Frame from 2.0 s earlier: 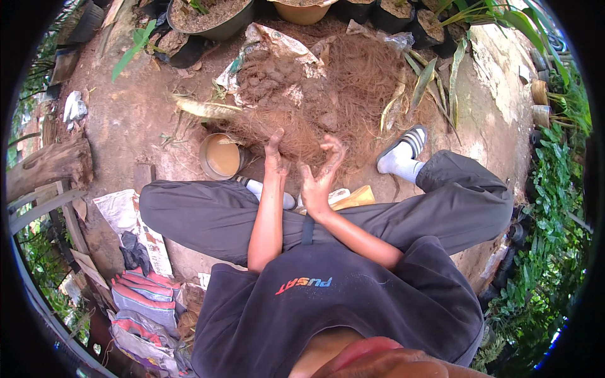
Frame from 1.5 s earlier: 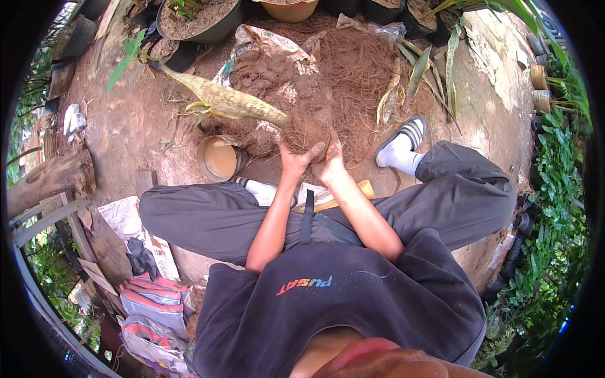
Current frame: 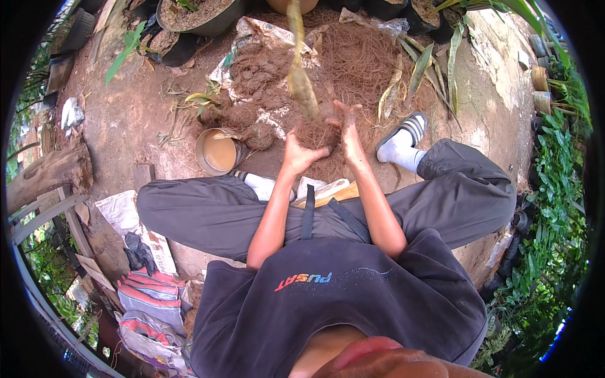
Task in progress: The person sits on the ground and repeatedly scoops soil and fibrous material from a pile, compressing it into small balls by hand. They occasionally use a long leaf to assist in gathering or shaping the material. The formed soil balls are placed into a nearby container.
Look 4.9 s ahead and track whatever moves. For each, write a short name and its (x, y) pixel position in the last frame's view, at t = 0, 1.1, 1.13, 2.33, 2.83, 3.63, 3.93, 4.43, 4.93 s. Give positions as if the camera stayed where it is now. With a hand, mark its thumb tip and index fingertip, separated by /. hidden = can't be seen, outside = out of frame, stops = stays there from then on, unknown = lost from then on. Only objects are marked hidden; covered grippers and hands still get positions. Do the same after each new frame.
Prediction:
fiber-wrapped soil ball with snake plant leaf: (318, 130) (321, 153) (322, 154) (295, 130) (307, 130) (307, 128) (308, 127) (293, 132) (287, 121)
thin green string: hidden hidden hidden hidden hidden hidden hidden (454, 174) (444, 144)
left hand: (331, 151)/(320, 123) (330, 175)/(322, 122) (329, 177)/(322, 124) (293, 130)/(298, 120) (300, 134)/(301, 127) (301, 129)/(304, 123) (307, 125)/(311, 117) (295, 132)/(291, 122) (296, 128)/(288, 120)
right hand: (346, 107)/(337, 103) (323, 131)/(323, 118) (323, 132)/(322, 119) (370, 119)/(371, 111) (403, 116)/(401, 119) (447, 65)/(446, 65) (470, 67)/(475, 57) (496, 122)/(496, 121) (430, 133)/(431, 128)

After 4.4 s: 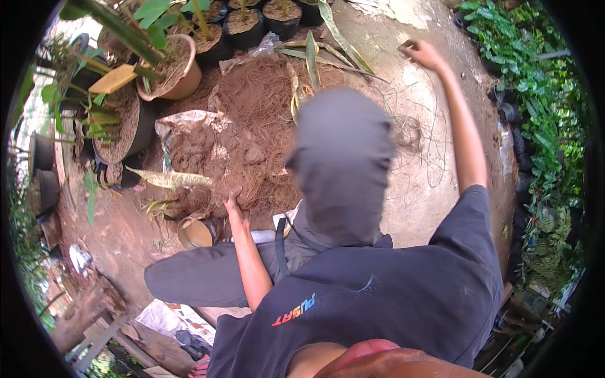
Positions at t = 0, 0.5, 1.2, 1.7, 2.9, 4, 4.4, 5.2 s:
fiber-wrapped soil ball with snake plant leaf: (238, 189) (228, 184) (212, 178) (226, 164) (195, 178) (173, 184) (178, 172) (192, 185)
thin green string: (397, 128) (378, 107) (368, 67) (238, 111) (244, 96) (261, 112) (270, 134) (254, 136)
left hand: (238, 189)/(234, 182) (241, 184)/(234, 180) (211, 177)/(202, 170) (226, 174)/(225, 160) (185, 183)/(191, 162) (155, 193)/(157, 180) (166, 179)/(168, 165) (181, 198)/(190, 155)
right hand: (399, 53)/(402, 51) (363, 106)/(361, 101) (339, 38)/(343, 41) (243, 72)/(250, 74) (317, 13)/(327, 13) (491, 25)/(492, 28) (412, 28)/(421, 24) (306, 48)/(313, 36)

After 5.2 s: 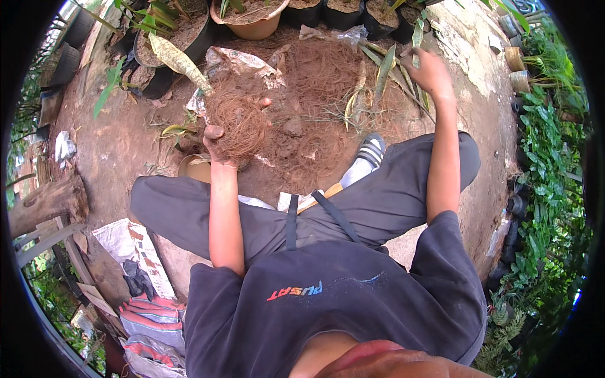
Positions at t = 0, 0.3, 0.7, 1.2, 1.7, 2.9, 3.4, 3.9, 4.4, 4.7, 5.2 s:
fiber-wrapped soil ball with snake plant leaf: (236, 126) (249, 126) (257, 125) (255, 128) (205, 117) (213, 126) (219, 131) (229, 134) (253, 139) (252, 145) (250, 135)
thin green string: (340, 113) (287, 116) (309, 102) (287, 118) (325, 47) (367, 109) (357, 114) (332, 110) (327, 110) (322, 112) (292, 99)
left hand: (219, 133)/(249, 95) (231, 129)/(258, 98) (245, 126)/(266, 102) (237, 129)/(257, 107) (187, 119)/(198, 97) (216, 122)/(207, 116) (229, 141)/(219, 128) (239, 146)/(226, 125) (260, 155)/(248, 124) (258, 161)/(238, 128) (258, 144)/(244, 118)
right hand: (401, 61)/(410, 54) (297, 115)/(288, 103) (321, 78)/(317, 90) (296, 120)/(289, 110) (422, 28)/(426, 47) (526, 99)/(533, 97) (528, 100)/(531, 91) (455, 81)/(473, 78) (326, 94)/(318, 81) (322, 98)/(322, 90) (299, 94)/(298, 97)

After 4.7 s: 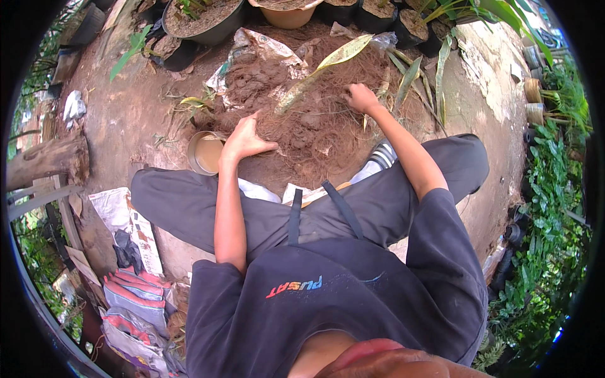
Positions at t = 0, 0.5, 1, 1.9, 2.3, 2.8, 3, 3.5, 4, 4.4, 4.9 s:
fiber-wrapped soil ball with snake plant leaf: (271, 129) (271, 119) (290, 126) (272, 122) (277, 123) (285, 135) (286, 135) (291, 139) (295, 131) (286, 126) (295, 123)
thin green string: (345, 109) (319, 90) (326, 82) (317, 74) (338, 88) (346, 111) (346, 111) (311, 103) (333, 98) (380, 111) (327, 77)
left hand: (275, 146)/(259, 110) (279, 128)/(268, 101) (289, 138)/(302, 106) (273, 132)/(282, 102) (276, 137)/(286, 102) (283, 152)/(301, 113) (284, 152)/(301, 112) (289, 156)/(306, 118) (295, 144)/(304, 111) (282, 130)/(298, 107) (294, 126)/(292, 110)
right hand: (346, 96)/(346, 88) (327, 87)/(325, 89) (319, 102)/(321, 102) (427, 45)/(436, 44) (378, 69)/(385, 69) (413, 63)/(416, 54) (417, 74)/(415, 49) (326, 92)/(316, 98) (354, 78)/(353, 80) (527, 84)/(530, 84) (339, 88)/(335, 88)

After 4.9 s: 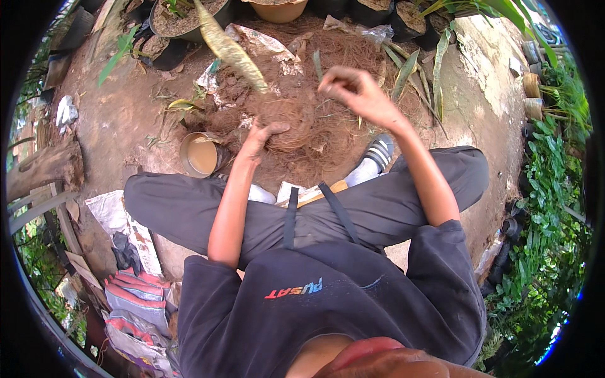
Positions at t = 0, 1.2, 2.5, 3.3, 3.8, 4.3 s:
fiber-wrapped soil ball with snake plant leaf: (286, 123) (294, 136) (280, 112) (312, 132) (291, 137) (280, 126)
thin green string: (319, 76) (296, 110) (287, 142) (317, 114) (295, 116) (302, 142)
left hand: (285, 127)/(283, 109) (270, 116)/(293, 115) (251, 108)/(272, 97) (286, 118)/(301, 117) (262, 119)/(288, 113) (248, 114)/(275, 104)
right hand: (330, 88)/(327, 88) (311, 104)/(320, 105) (291, 154)/(292, 157) (326, 111)/(328, 98) (313, 114)/(319, 114) (296, 144)/(293, 140)

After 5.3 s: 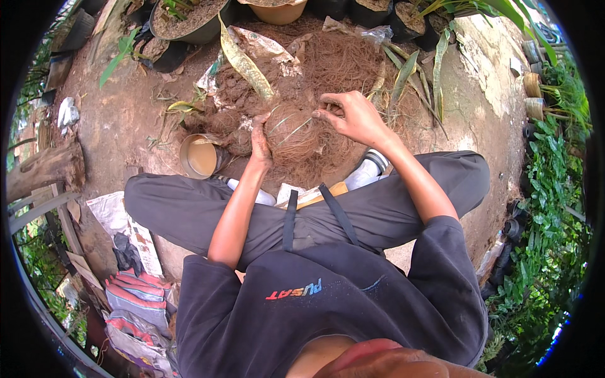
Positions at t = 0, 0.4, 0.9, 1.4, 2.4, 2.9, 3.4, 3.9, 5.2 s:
fiber-wrapped soil ball with snake plant leaf: (292, 131) (270, 135) (271, 126) (284, 131) (261, 128) (304, 150) (305, 164) (288, 171) (223, 114)
thin green string: (298, 129) (271, 119) (272, 133) (286, 131) (266, 128) (300, 141) (323, 143) (317, 157) (297, 78)
left hand: (263, 112)/(285, 110) (243, 120)/(270, 109) (242, 117)/(257, 109) (255, 113)/(275, 108) (236, 117)/(256, 105) (291, 113)/(307, 121) (312, 172)/(304, 138) (271, 194)/(289, 155) (201, 113)/(217, 96)
right hand: (321, 113)/(324, 100) (300, 141)/(299, 134) (291, 175)/(289, 169) (310, 134)/(311, 121) (289, 172)/(295, 170) (316, 147)/(322, 135) (336, 121)/(342, 106) (380, 105)/(389, 100) (424, 93)/(435, 88)

